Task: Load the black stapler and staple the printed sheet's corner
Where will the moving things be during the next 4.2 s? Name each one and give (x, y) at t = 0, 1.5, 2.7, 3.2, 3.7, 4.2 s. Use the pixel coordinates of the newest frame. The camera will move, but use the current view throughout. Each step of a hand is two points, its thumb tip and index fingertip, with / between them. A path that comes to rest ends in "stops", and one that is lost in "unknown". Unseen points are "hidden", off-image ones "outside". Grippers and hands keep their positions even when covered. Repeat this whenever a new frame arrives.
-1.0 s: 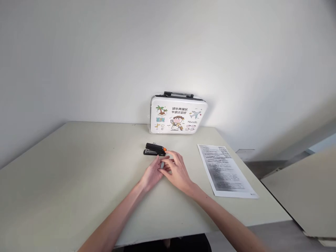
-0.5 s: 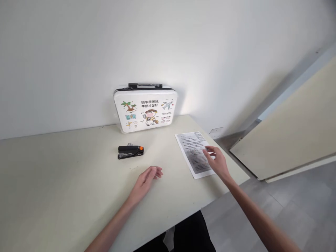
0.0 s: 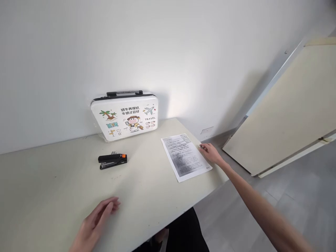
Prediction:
black stapler with orange button: (112, 161) (112, 161) (127, 162) (165, 177) stops
printed paper sheet: (184, 157) (170, 189) (118, 228) (116, 221) (116, 216) (116, 216)
left hand: (111, 205)/(116, 202) (113, 212)/(111, 212) (99, 236)/(98, 214) (99, 228)/(97, 209) (133, 212)/(137, 200) (156, 183)/(156, 181)
right hand: (201, 148)/(200, 146) (187, 192)/(178, 179) (131, 165)/(132, 160) (173, 179)/(171, 174) (177, 170)/(171, 170) (172, 180)/(170, 172)

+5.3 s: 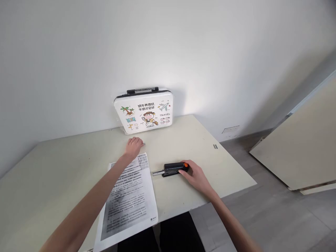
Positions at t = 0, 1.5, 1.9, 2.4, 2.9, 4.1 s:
left hand: (146, 141)/(143, 145) (157, 175)/(159, 172) (156, 174)/(158, 173) (157, 176)/(158, 173) (158, 176)/(159, 174) (140, 161)/(139, 158)

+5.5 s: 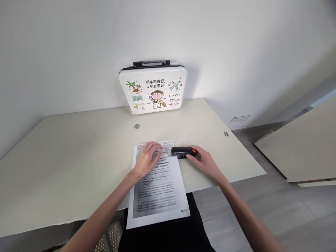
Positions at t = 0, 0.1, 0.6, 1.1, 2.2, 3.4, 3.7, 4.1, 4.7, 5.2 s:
black stapler with orange button: (184, 152) (184, 153) (180, 155) (178, 155) (180, 155) (179, 156) (178, 156) (182, 155) (179, 156) (184, 155)
printed paper sheet: (156, 182) (156, 183) (157, 185) (154, 184) (153, 183) (152, 183) (152, 182) (151, 180) (148, 187) (140, 191)
left hand: (160, 152)/(163, 149) (162, 164)/(166, 160) (169, 177)/(175, 164) (170, 178)/(175, 164) (170, 178)/(175, 165) (170, 177)/(176, 164) (170, 177)/(175, 164) (170, 176)/(175, 164) (164, 178)/(169, 165) (151, 178)/(157, 166)
right hand: (189, 155)/(187, 150) (189, 152)/(187, 150) (170, 139)/(169, 144) (170, 141)/(169, 145) (172, 140)/(170, 145) (170, 143)/(169, 147) (169, 144)/(169, 145) (169, 145)/(168, 142) (176, 143)/(173, 146) (189, 160)/(189, 154)

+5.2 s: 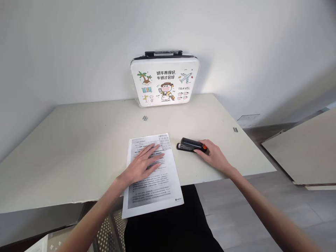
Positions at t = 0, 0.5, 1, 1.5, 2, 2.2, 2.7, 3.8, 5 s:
black stapler with orange button: (192, 146) (194, 145) (196, 141) (195, 141) (196, 142) (195, 141) (196, 142) (211, 144) (162, 158)
printed paper sheet: (151, 173) (157, 162) (157, 162) (157, 162) (157, 162) (157, 162) (155, 164) (188, 143) (208, 132)
left hand: (159, 166)/(165, 155) (133, 171)/(135, 153) (138, 171)/(138, 153) (133, 182)/(135, 163) (134, 185)/(136, 165) (134, 184)/(137, 164) (135, 188)/(138, 168) (175, 164)/(175, 146) (140, 159)/(145, 152)
right hand: (197, 150)/(197, 145) (198, 149)/(197, 144) (201, 144)/(201, 140) (200, 145)/(200, 140) (200, 145)/(201, 140) (201, 145)/(201, 140) (200, 145)/(201, 140) (215, 151)/(215, 145) (169, 161)/(170, 156)

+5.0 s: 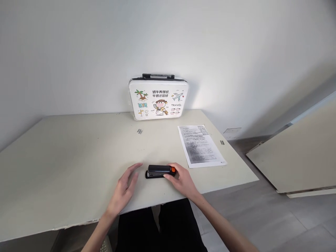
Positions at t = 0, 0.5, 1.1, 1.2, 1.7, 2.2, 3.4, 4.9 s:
black stapler with orange button: (160, 172) (159, 172) (165, 171) (165, 173) (173, 173) (172, 168) (134, 137) (134, 137)
strip of metal staples: hidden hidden hidden hidden (154, 164) hidden (134, 177) (225, 148)
left hand: (138, 174)/(142, 165) (135, 171)/(139, 166) (129, 165)/(138, 163) (136, 162)/(146, 162) (154, 159)/(161, 157) (155, 170)/(157, 159) (121, 170)/(130, 164) (138, 178)/(139, 177)
right hand: (166, 175)/(166, 169) (173, 168)/(165, 165) (171, 175)/(169, 169) (178, 176)/(171, 171) (187, 180)/(175, 182) (187, 174)/(180, 168) (135, 171)/(134, 165) (222, 158)/(222, 155)

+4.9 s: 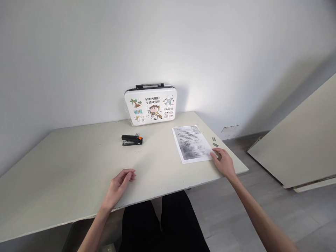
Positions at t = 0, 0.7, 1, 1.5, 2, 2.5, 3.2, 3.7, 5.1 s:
printed paper sheet: (192, 143) (192, 143) (192, 143) (188, 145) (147, 183) (119, 185) (119, 185) (122, 182) (122, 182)
left hand: (133, 173)/(135, 173) (130, 173)/(132, 173) (129, 171)/(132, 172) (129, 171)/(133, 172) (142, 176)/(144, 166) (121, 175)/(123, 163) (108, 168)/(107, 159) (111, 168)/(112, 157) (130, 139)/(131, 138)
right hand: (212, 153)/(213, 150) (208, 153)/(208, 149) (207, 154)/(210, 148) (204, 158)/(202, 151) (171, 192)/(164, 181) (176, 163)/(173, 165) (176, 160)/(174, 164) stops

